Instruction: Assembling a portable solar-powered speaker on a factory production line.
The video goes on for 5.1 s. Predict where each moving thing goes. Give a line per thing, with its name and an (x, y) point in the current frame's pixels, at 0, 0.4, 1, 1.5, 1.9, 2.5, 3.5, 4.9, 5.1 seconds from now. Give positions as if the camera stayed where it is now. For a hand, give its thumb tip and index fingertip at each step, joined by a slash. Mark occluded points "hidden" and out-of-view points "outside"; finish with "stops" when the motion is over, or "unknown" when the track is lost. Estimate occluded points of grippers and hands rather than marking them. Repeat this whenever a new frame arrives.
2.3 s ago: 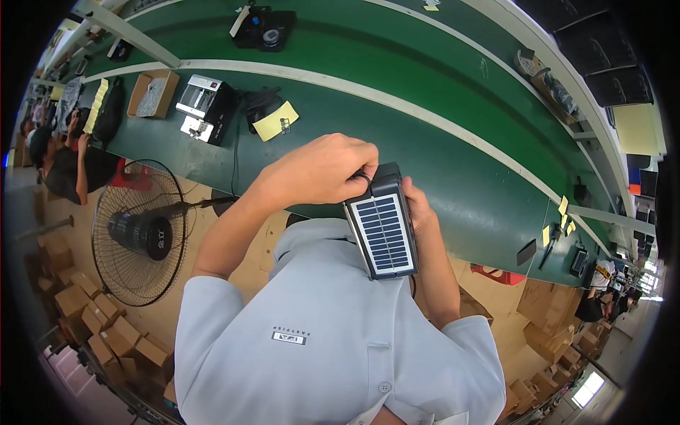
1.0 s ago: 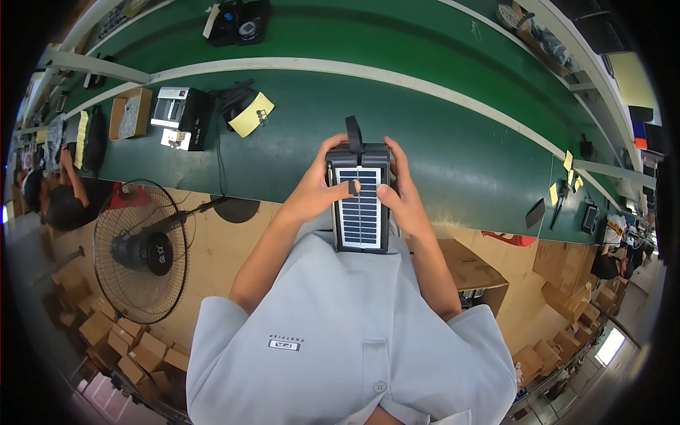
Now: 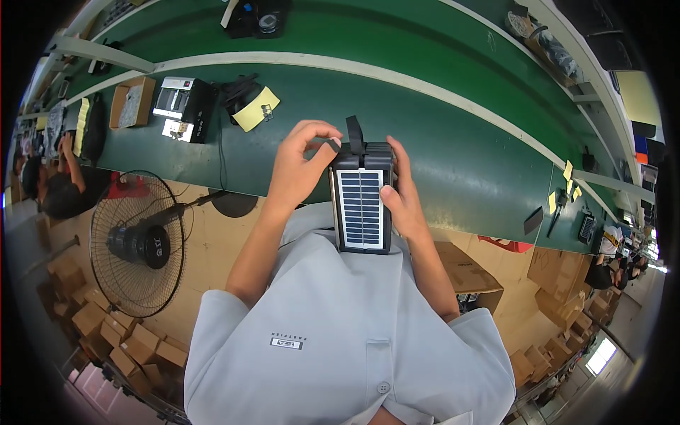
black solar-powered speaker with strap: (362, 199) (361, 199) (360, 197) (366, 193) (373, 170) (356, 169) (343, 173) stops
left hand: (337, 145)/(340, 137) (345, 141)/(342, 142) (345, 143)/(339, 146) (361, 172)/(355, 139) (332, 143)/(351, 132) (318, 148)/(322, 140) (308, 148)/(307, 142) (305, 125)/(312, 117) (306, 132)/(316, 124)
right hand: (380, 187)/(392, 139) (377, 185)/(389, 138) (375, 185)/(386, 138) (387, 178)/(399, 137) (421, 143)/(388, 144) (395, 150)/(381, 149) (317, 143)/(319, 140) (324, 132)/(323, 120) (316, 132)/(316, 118)

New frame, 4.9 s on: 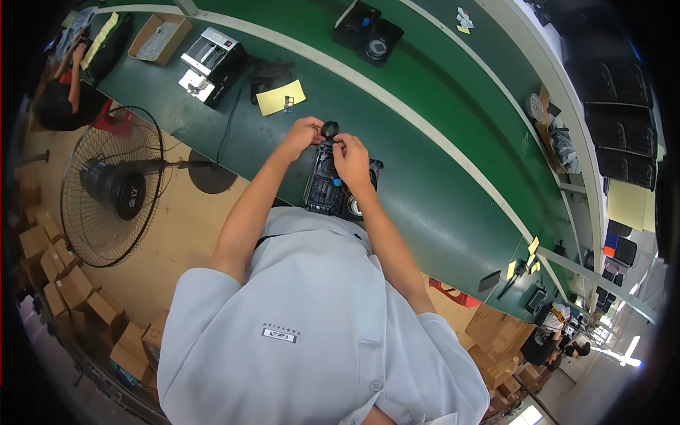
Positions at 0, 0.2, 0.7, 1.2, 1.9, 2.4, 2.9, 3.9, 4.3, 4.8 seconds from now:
left hand: (318, 130)/(327, 125) (318, 137)/(329, 133) (319, 137)/(332, 126) (320, 130)/(333, 126) (309, 134)/(317, 131) (319, 145)/(326, 142) (319, 146)/(320, 144) (320, 141)/(325, 136) (320, 142)/(323, 138) (366, 159)/(367, 154)
right hand: (336, 143)/(339, 132) (329, 141)/(334, 128) (336, 138)/(337, 132) (343, 146)/(348, 146) (332, 154)/(335, 152) (330, 155)/(334, 153) (328, 155)/(332, 153) (352, 154)/(354, 153) (391, 208)/(393, 208) (383, 209)/(383, 208)

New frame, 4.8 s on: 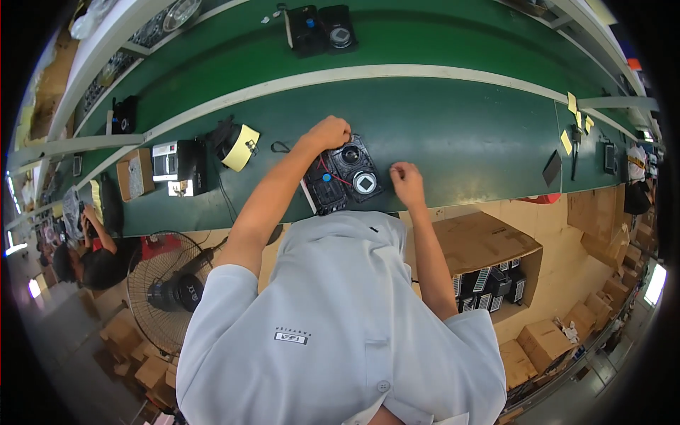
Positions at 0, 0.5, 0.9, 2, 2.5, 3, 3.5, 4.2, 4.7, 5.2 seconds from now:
black solar-powered speaker with strap: (341, 176) (341, 170) (338, 163) (330, 169) (330, 170) (330, 170) (330, 170) (323, 169) (327, 170) (323, 175)
left hand: (347, 138)/(347, 132) (343, 134)/(344, 127) (320, 121)/(324, 109) (321, 193)/(308, 169) (325, 190)/(316, 170) (326, 192)/(310, 168) (329, 190)/(307, 169) (294, 171)/(290, 162) (298, 165)/(298, 161) (276, 162)/(272, 158)
right hand: (396, 169)/(397, 168) (377, 143)/(373, 148) (364, 134)/(345, 145) (333, 173)/(345, 138) (330, 181)/(325, 146) (328, 185)/(323, 149) (325, 186)/(320, 150) (319, 184)/(308, 148) (316, 178)/(300, 147) (311, 182)/(298, 156)

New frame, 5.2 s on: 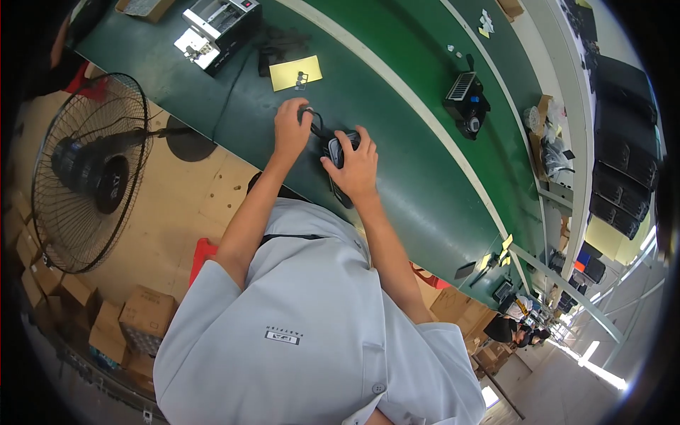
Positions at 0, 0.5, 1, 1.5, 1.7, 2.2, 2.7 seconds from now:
black solar-powered speaker with strap: (343, 165) (342, 165) (343, 164) (342, 165) (340, 165) (355, 175) (361, 172)
left hand: (310, 115)/(310, 109) (318, 143)/(324, 135) (321, 141)/(322, 139) (316, 138)/(325, 133) (321, 140)/(330, 134) (343, 149)/(337, 150) (333, 153)/(323, 148)
right hand: (327, 161)/(339, 132) (328, 159)/(340, 133) (328, 161)/(339, 134) (327, 161)/(338, 135) (329, 153)/(343, 133) (390, 161)/(387, 169) (403, 164)/(402, 162)

